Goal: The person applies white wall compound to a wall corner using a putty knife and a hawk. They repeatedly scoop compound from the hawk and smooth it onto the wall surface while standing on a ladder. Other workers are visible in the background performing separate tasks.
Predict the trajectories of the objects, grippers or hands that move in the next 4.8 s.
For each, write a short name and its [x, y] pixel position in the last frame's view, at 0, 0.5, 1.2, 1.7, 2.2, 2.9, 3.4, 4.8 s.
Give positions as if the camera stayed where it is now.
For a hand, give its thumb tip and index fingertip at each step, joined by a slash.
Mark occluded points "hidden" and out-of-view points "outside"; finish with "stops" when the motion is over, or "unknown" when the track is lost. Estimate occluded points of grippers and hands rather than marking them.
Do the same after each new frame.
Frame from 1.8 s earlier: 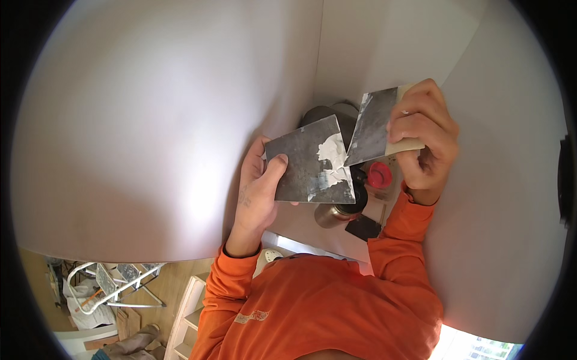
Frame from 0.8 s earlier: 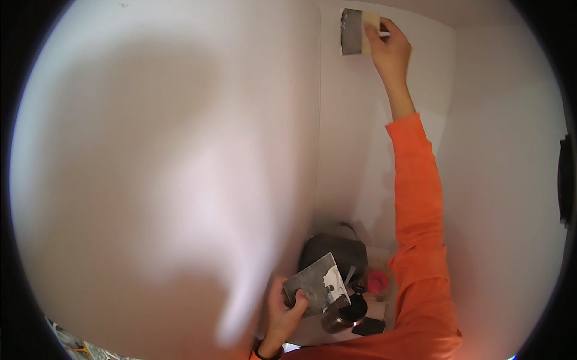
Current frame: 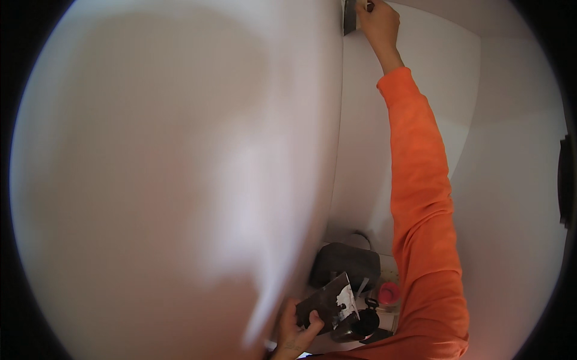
wide putty knife with wooden handle: [352, 15] [342, 24] [347, 17] [356, 14] [353, 9] [352, 5] [350, 1] outside
left hand: [312, 311]/[300, 305] [314, 316]/[300, 311] [311, 321]/[298, 315] [311, 321]/[298, 316] [312, 322]/[299, 317] [311, 324]/[298, 318] [312, 324]/[298, 319] [318, 322]/[304, 317]
right hand: [359, 2]/[365, 3] [342, 4]/[348, 9] outside/[357, 1] [370, 0]/outside outside outside outside outside

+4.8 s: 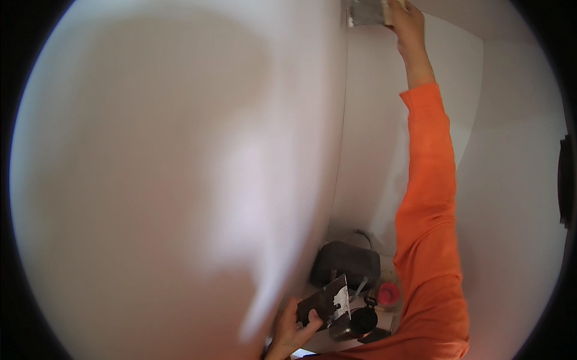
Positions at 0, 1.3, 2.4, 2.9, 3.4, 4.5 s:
dark metal scraper with white compound: [325, 304] [328, 309] [349, 290] [343, 283] [347, 286] [351, 288]
wide putty knife with wooden handle: [370, 12] [341, 26] [313, 224] [314, 235] [321, 244] [327, 249]
left hand: [317, 311]/[305, 305] [312, 314]/[301, 309] [326, 289]/[321, 257] [325, 291]/[324, 264] [331, 300]/[329, 275] [334, 303]/[332, 278]
right hand: [391, 3]/[388, 1] [344, 3]/[349, 4] [341, 233]/[346, 227] [367, 136]/[362, 136] outside outside

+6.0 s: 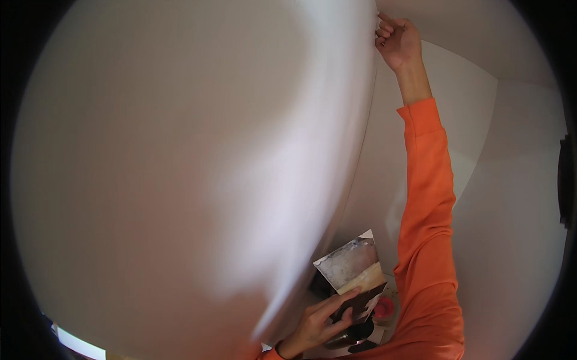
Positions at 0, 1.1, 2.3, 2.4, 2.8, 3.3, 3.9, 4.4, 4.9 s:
right hand: [394, 21]/[376, 13] [391, 28]/[380, 23] [400, 22]/[385, 14] [410, 32]/[389, 17] [402, 29]/[386, 24] [399, 24]/[387, 22] [412, 24]/[388, 11] [392, 21]/[382, 22] [422, 20]/[399, 12]

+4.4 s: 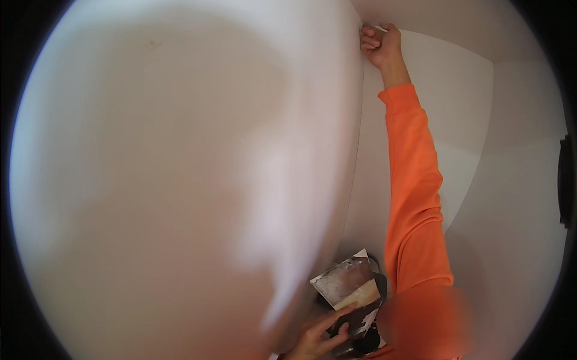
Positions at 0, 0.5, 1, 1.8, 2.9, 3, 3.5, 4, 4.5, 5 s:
dark metal scraper with white compound: [358, 319] [358, 315] [354, 316] [331, 355] outside outside outside [236, 359] [204, 355] [200, 343]
wide putty knife with wooden handle: [347, 283] [349, 278] [342, 278] [317, 319] [293, 335] [291, 333] [274, 334] [201, 329] [158, 339] [155, 330]
left hand: [346, 326]/[350, 305] [349, 320]/[352, 300] [342, 321]/[347, 302] [313, 356]/[310, 338] outside/[289, 349] outside/[288, 347] outside/[269, 349] outside/[198, 346] outside/[174, 356] [191, 359]/[170, 351]
right hand: [378, 23]/[367, 26] [403, 20]/[377, 16] [471, 142]/[446, 106] [373, 353]/[373, 336] outside outside outside [395, 180]/[385, 173] [358, 48]/[351, 46] [356, 40]/[347, 40]

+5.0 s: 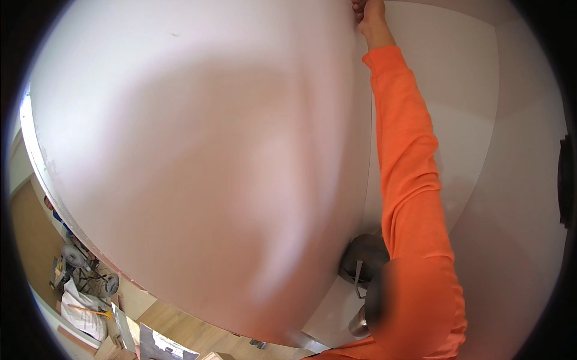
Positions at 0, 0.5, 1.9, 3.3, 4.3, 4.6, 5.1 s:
dark metal scraper with white compound: [165, 346] [166, 351] [171, 351] [174, 355] [165, 345] [167, 348] [168, 354]
wide putty knife with wooden handle: [125, 328] [126, 331] [135, 334] [138, 339] [129, 333] [130, 335] [131, 338]
left hand: [149, 359]/[138, 346] outside/[139, 351] [157, 359]/[147, 350] outside/[153, 355] [151, 354]/[143, 350] [153, 359]/[146, 354] outside/[146, 357]
right hand: outside outside outside outside outside/[353, 2] outside outside

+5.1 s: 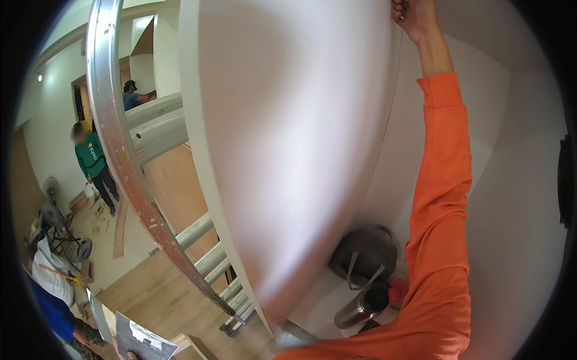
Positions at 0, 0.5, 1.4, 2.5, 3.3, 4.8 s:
dark metal scraper with white compound: [143, 339] [145, 348] outside outside outside outside
wide putty knife with wooden handle: [103, 318] [102, 328] [97, 342] [170, 349] outside outside
left hand: [128, 351]/[119, 341] [129, 359]/[115, 348] outside outside outside outside
right hand: outside [441, 14]/[415, 7] outside/[391, 2] outside/[289, 351] outside outside

